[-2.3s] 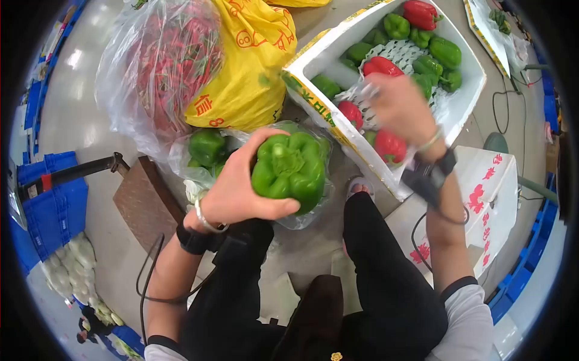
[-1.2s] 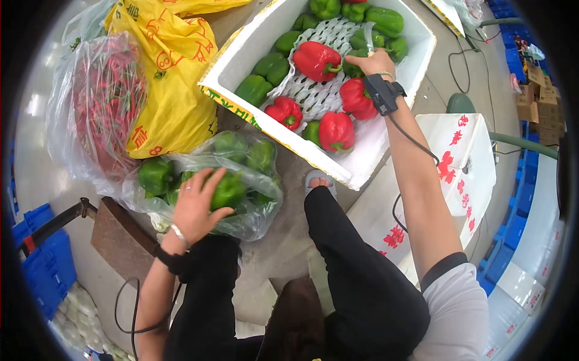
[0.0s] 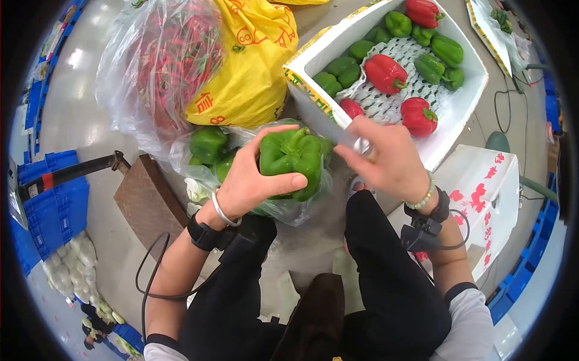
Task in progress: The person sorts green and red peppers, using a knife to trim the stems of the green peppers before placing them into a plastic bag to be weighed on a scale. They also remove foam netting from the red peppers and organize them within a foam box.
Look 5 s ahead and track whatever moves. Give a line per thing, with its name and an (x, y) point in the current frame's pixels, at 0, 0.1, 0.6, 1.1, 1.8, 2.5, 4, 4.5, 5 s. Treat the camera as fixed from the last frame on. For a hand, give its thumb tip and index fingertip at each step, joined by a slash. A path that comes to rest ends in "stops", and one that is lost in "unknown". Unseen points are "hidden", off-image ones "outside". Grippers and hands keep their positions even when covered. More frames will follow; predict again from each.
curved knife with wooden handle: (362, 146) (337, 155) (363, 123) (309, 150) (327, 122) (398, 103) (403, 83) (344, 142) (412, 95)
green bell pepper: (291, 162) (297, 165) (301, 177) (240, 153) (270, 166) hidden hidden hidden hidden
green bell pepper: (430, 68) (430, 68) (430, 68) (430, 68) (430, 68) (430, 68) (366, 99) (303, 137) (247, 137)
left hand: (307, 181)/(293, 130) (312, 189)/(302, 133) (302, 205)/(311, 137) (216, 132)/(241, 133) (274, 170)/(261, 144) (88, 158)/(97, 144) (314, 162)/(356, 79) (319, 178)/(301, 120) (227, 138)/(274, 115)
right hand: (346, 154)/(353, 142) (349, 163)/(350, 150) (358, 132)/(362, 120) (301, 173)/(316, 143) (315, 135)/(321, 135) (373, 105)/(371, 108) (388, 86)/(374, 111) (353, 151)/(363, 135) (390, 105)/(398, 106)

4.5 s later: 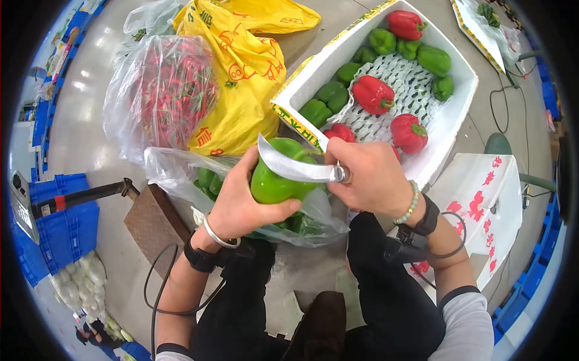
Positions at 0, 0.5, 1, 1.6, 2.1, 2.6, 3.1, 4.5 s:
curved knife with wooden handle: (321, 172) (390, 117) (390, 123) (456, 69) (432, 51) (398, 124) (364, 137) (310, 167)
green bell pepper: (283, 171) (234, 175) (218, 197) (224, 204) (220, 210) (228, 201) hidden hidden
green bell pepper: (433, 60) (433, 60) (433, 60) (433, 60) (427, 57) (370, 104) (231, 226) hidden
green bell pepper: (442, 88) (442, 88) (442, 88) (439, 89) (426, 87) (411, 86) (411, 86) (286, 180)
left hand: (297, 207)/(283, 155) (214, 179)/(258, 153) (203, 186)/(234, 194) (218, 208)/(217, 209) (213, 203)/(209, 190) (256, 213)/(248, 166) (230, 254)/(231, 208) (254, 173)/(282, 163)
right hand: (330, 180)/(338, 165) (368, 131)/(376, 130) (366, 130)/(370, 131) (438, 77)/(454, 75) (430, 71)/(440, 49) (397, 80)/(357, 104) (338, 137)/(334, 140) (295, 151)/(281, 182)

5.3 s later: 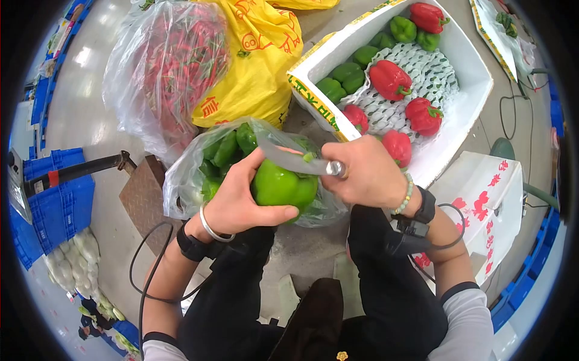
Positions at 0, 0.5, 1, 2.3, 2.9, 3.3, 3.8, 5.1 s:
curved knife with wooden handle: (321, 167) (339, 138) (341, 127) (408, 20) (448, 74) (348, 144) (315, 170) (457, 61)
clear plastic bag for green peppers: (249, 171) (249, 171) (258, 173) stops
green bell pepper: (285, 183) (235, 132) (259, 179) (261, 174) hidden hidden hidden hidden
green bell pepper: (403, 29) (403, 29) (403, 29) (401, 26) (419, 36) (255, 131) (275, 162) (262, 166)
left hand: (298, 219)/(293, 151) (200, 123)/(238, 115) (262, 198)/(259, 158) (272, 182)/(269, 160) (293, 182)/(302, 149) (247, 148)/(270, 111) (291, 209)/(263, 133) (250, 190)/(254, 145)
right hand: (329, 174)/(335, 169) (312, 161)/(325, 157) (323, 141)/(331, 148) (398, 30)/(413, 21) (441, 55)/(438, 53) (316, 161)/(312, 125) (330, 164)/(332, 152) (443, 67)/(450, 68)

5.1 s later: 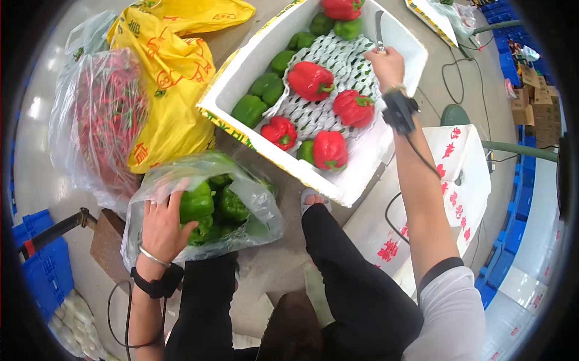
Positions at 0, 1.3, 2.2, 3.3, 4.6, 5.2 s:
curved knife with wooden handle: (380, 42) (263, 193) (310, 100) (183, 188) (173, 185) (175, 184)
green bell pepper: (347, 28) (226, 186) (188, 220) hidden hidden hidden
red bell pepper: (330, 150) (330, 150) (330, 150) (322, 153) (364, 38) (385, 59)
left hand: (190, 227)/(181, 184) (175, 225)/(181, 162) (188, 255)/(165, 204) (205, 231)/(207, 207) (190, 221)/(193, 203) (192, 220)/(194, 202)
right hand: (364, 52)/(374, 51) (235, 233)/(215, 187) (293, 114)/(302, 109) (334, 166)/(319, 139) (355, 49)/(373, 26) (294, 143)/(269, 136)

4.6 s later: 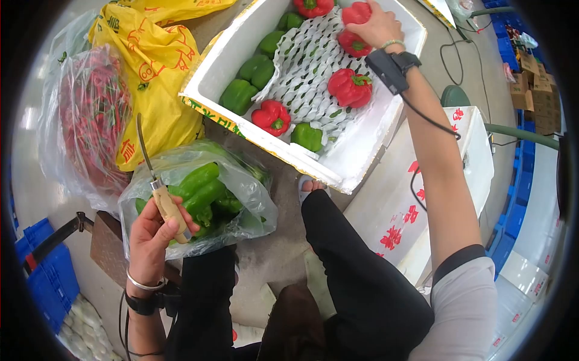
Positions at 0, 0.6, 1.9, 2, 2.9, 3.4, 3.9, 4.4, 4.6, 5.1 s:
curved knife with wooden handle: (156, 183) (158, 182) (154, 181) (154, 181) (84, 161) hidden (154, 2) hidden hidden hidden
green bell pepper: (238, 97) (238, 97) (238, 97) (238, 97) (224, 162) hidden outside hidden hidden hidden
red bell pepper: (358, 15) (382, 37) stops
red bell pepper: (271, 117) (270, 121) (375, 65) stops
left hand: (176, 221)/(179, 200) (177, 219)/(180, 199) (173, 217)/(175, 200) (173, 216)/(176, 199) (127, 213)/(141, 116) unknown
right hand: (349, 26)/(367, 2) (287, 128)/(260, 122) (284, 75)/(267, 62) (265, 101)/(239, 87) (219, 85)/(212, 167) unknown

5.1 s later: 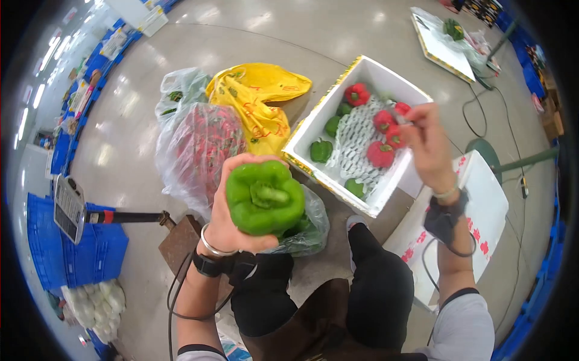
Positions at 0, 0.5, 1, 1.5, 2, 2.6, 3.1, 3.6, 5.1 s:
curved knife with wooden handle: (407, 116) (364, 130) (334, 140) (327, 141) (321, 199) (227, 181) (137, 237) (150, 240) (397, 164)
clear plastic bag for green peppers: (294, 226) (294, 226) (294, 226) (261, 175) (243, 212) (154, 322) (142, 327) (155, 308) (236, 260)
green bell pepper: (264, 197) (250, 208) (264, 222) (259, 214) hidden hidden hidden hidden hidden
green bell pepper: (320, 151) (320, 151) (320, 151) (316, 152) (304, 156) hidden hidden hidden (335, 148)
left hand: (275, 243)/(260, 154) (237, 191)/(247, 178) (259, 222)/(259, 206) (245, 189)/(243, 189) (213, 240)/(211, 229) (138, 284)/(143, 278) (135, 339)/(134, 331) (130, 310)/(127, 302) (331, 159)/(325, 151)
right hand: (402, 128)/(408, 124) (356, 140)/(358, 133) (320, 146)/(330, 146) (310, 151)/(329, 144) (303, 210)/(317, 195) (225, 200)/(231, 200) (144, 249)/(145, 249) (152, 249)/(155, 251) (391, 166)/(387, 168)

